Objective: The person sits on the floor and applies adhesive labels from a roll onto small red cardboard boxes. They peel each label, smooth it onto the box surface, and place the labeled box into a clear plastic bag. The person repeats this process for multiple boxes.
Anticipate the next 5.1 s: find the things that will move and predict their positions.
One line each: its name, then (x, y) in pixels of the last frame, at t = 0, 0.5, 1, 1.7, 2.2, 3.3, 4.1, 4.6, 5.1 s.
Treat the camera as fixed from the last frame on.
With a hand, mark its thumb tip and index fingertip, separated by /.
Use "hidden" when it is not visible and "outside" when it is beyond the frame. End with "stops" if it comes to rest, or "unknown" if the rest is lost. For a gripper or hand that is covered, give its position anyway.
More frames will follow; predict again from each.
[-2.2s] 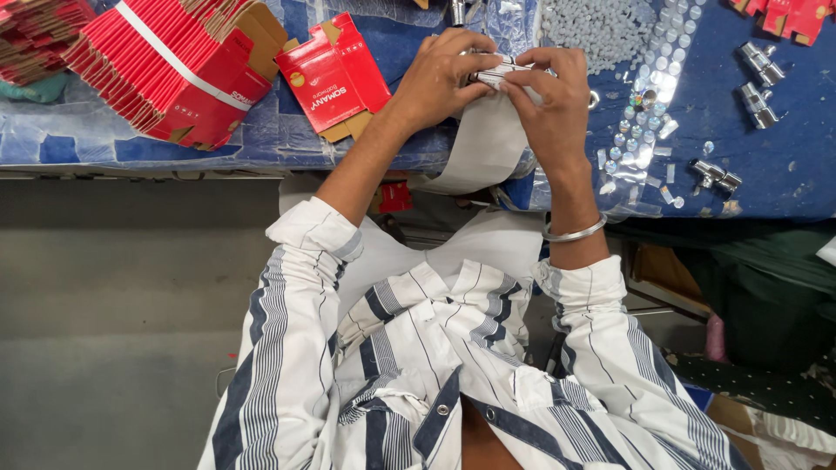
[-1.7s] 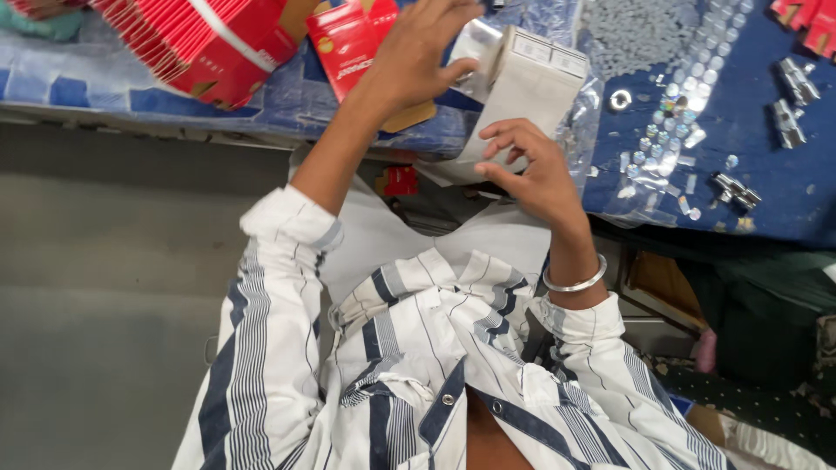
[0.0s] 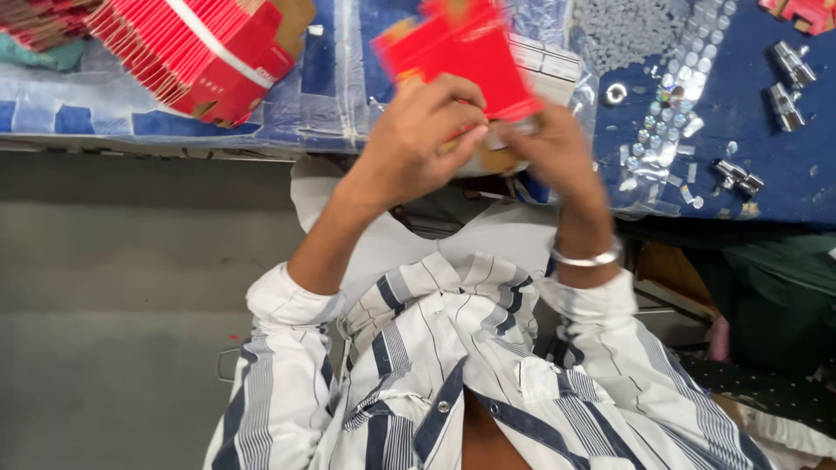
flat red cardboard box: hidden hidden hidden (369, 78) (384, 65) (384, 65) (384, 65) (397, 72) (396, 73)
small white barcode label: hidden hidden (560, 72) (560, 72) (560, 72) (560, 79) (478, 111) (427, 132) (426, 134)
right hand: (511, 119)/(514, 98) (595, 136)/(588, 129) (591, 94)/(600, 80) (559, 80)/(569, 57) (560, 88)/(571, 61) (562, 88)/(577, 61) (550, 136)/(557, 128) (437, 131)/(445, 124) (434, 133)/(439, 126)

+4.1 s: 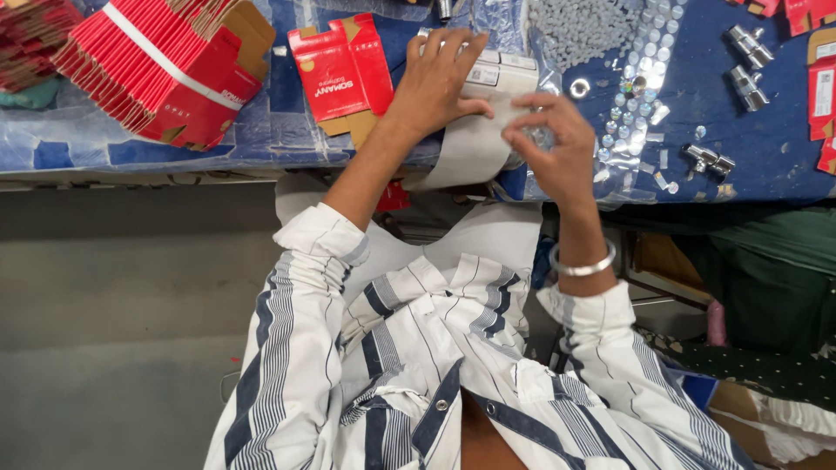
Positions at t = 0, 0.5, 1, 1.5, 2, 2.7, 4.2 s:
white label roll with trailing backing: (499, 81) (490, 70) (490, 70) (490, 70) (490, 70) (481, 79) (515, 72)
flat red cardboard box: (341, 76) (356, 80) (356, 80) (359, 65) (346, 47) hidden hidden
small white barcode label: (439, 113) (390, 137) (390, 139) (386, 104) (410, 95) hidden hidden
small white barcode label: (482, 74) (482, 74) (482, 74) (482, 74) (482, 74) (482, 74) (466, 109)
left hand: (489, 118)/(483, 36) (372, 133)/(346, 93) (384, 109)/(377, 85) (383, 63)/(380, 51) (385, 86)/(374, 80) (459, 94)/(462, 54) (317, 9)/(301, 15)
right hand: (509, 133)/(514, 126) (398, 135)/(406, 128) (397, 137)/(402, 130) (387, 102)/(398, 66) (384, 114)/(401, 70) (542, 87)/(540, 93) (472, 118)/(484, 114)

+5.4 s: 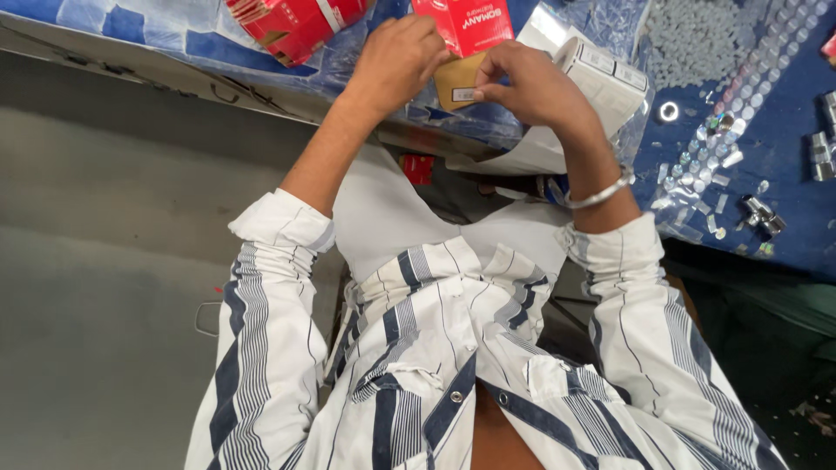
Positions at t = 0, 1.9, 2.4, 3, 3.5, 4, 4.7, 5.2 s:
white label roll with trailing backing: (606, 78) (606, 78) (606, 78) (601, 95) (602, 79) (597, 104) (624, 92) (627, 85)
small white barcode label: hidden hidden hidden hidden hidden (603, 134) (603, 134) (627, 110)
left hand: (445, 57)/(435, 51) outside unknown
right hand: (476, 94)/(485, 81) (686, 178)/(727, 163) (636, 182)/(653, 172) (601, 114)/(652, 87) (639, 94)/(655, 77) (613, 127)/(635, 99) (595, 145)/(631, 122) (610, 125)/(636, 109)

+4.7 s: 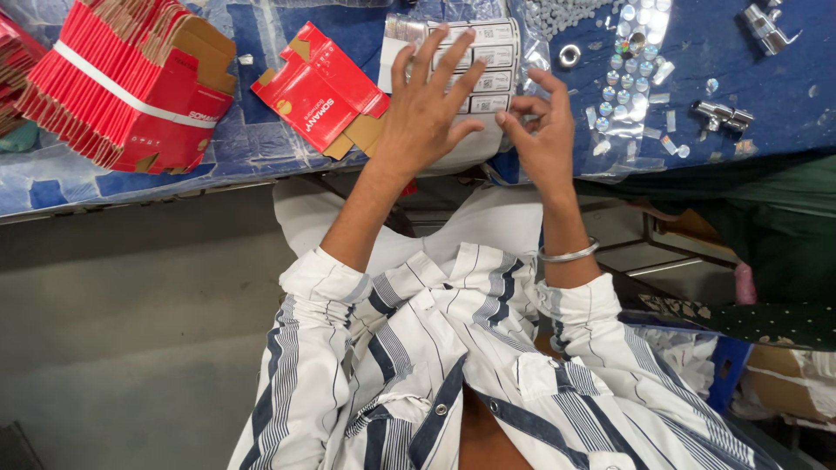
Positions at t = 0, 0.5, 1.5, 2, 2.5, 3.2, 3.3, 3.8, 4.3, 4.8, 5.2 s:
white label roll with trailing backing: (481, 63) (479, 55) (459, 57) (459, 57) (459, 57) (459, 57) (459, 57) (459, 57) (459, 57) (469, 59) (463, 43)
flat red cardboard box: (321, 91) (321, 91) (321, 91) (336, 83) (329, 81) (311, 100) (351, 116) hidden hidden hidden hidden
flat red cardboard box: hidden hidden hidden hidden hidden hidden hidden outside (307, 77) stops
small white barcode label: (489, 103) (498, 77) hidden hidden (367, 122) (366, 147) (409, 163) hidden hidden hidden hidden
left hand: (479, 126)/(479, 61) (480, 86)/(477, 77) (422, 116)/(410, 64) (376, 125)/(348, 83) (356, 83)/(350, 73) (342, 122)/(334, 110) (348, 146)/(336, 134) outside (362, 148)/(372, 170) (452, 82)/(453, 49) (454, 58)/(445, 26)
right hand: (502, 112)/(531, 74) (497, 92)/(511, 69) (474, 159)/(479, 152) (422, 160)/(426, 150) (376, 118)/(384, 108) (375, 134)/(379, 99) (428, 134)/(426, 122) (527, 146)/(530, 121) (485, 139)/(493, 120) (463, 118)/(476, 82) (469, 96)/(470, 44)

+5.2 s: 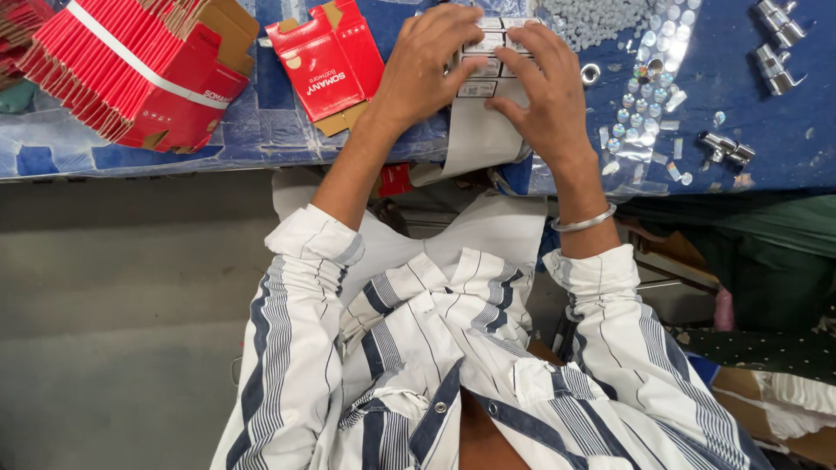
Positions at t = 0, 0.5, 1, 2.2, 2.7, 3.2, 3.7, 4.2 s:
white label roll with trailing backing: (496, 55) (499, 26) (496, 37) (473, 73) (473, 73) (473, 73) (512, 59) (507, 72)
flat red cardboard box: (328, 65) (328, 65) (328, 65) (338, 64) (314, 58) (620, 5) hidden hidden
small white barcode label: (477, 89) (477, 89) hidden (380, 107) (373, 98) (630, 11) hidden hidden
left hand: (480, 67)/(476, 35) (480, 49)/(478, 15) (463, 116)/(470, 30) (375, 60)/(362, 42) (372, 72)/(357, 71) (407, 86)/(401, 76) (503, 95)/(519, 58) (494, 105)/(514, 69)
right hand: (490, 106)/(499, 55) (499, 52)/(511, 8) (487, 131)/(495, 124) (390, 104)/(396, 90) (373, 101)/(376, 36) outside (540, 89)/(556, 67) (510, 116)/(528, 76)

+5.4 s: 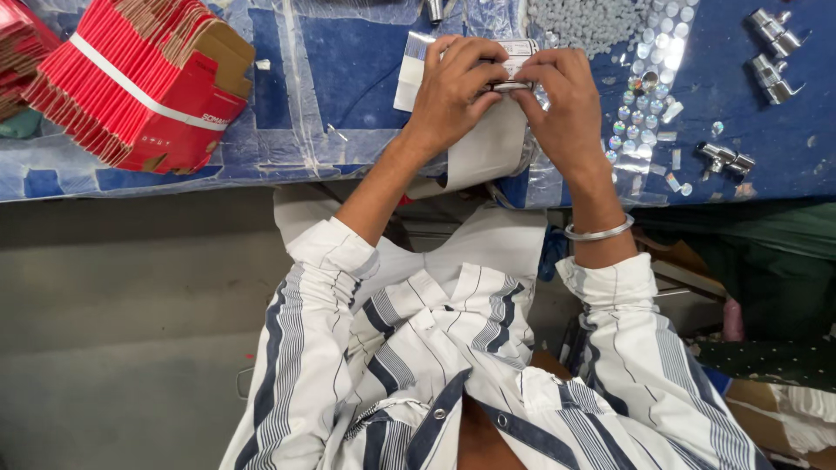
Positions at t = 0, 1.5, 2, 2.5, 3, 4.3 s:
small white barcode label: (511, 85) (504, 67) (519, 71) (521, 56) (537, 66) (408, 156)
left hand: (500, 101)/(503, 80) (508, 76)/(505, 66) (501, 80)/(502, 57) (506, 57)/(500, 54) (517, 72)/(498, 51) (392, 153)/(388, 122)
right hand: (516, 95)/(525, 80) (519, 75)/(521, 71) (513, 90)/(533, 55) (523, 65)/(536, 47) (542, 74)/(557, 69) (427, 146)/(432, 137)

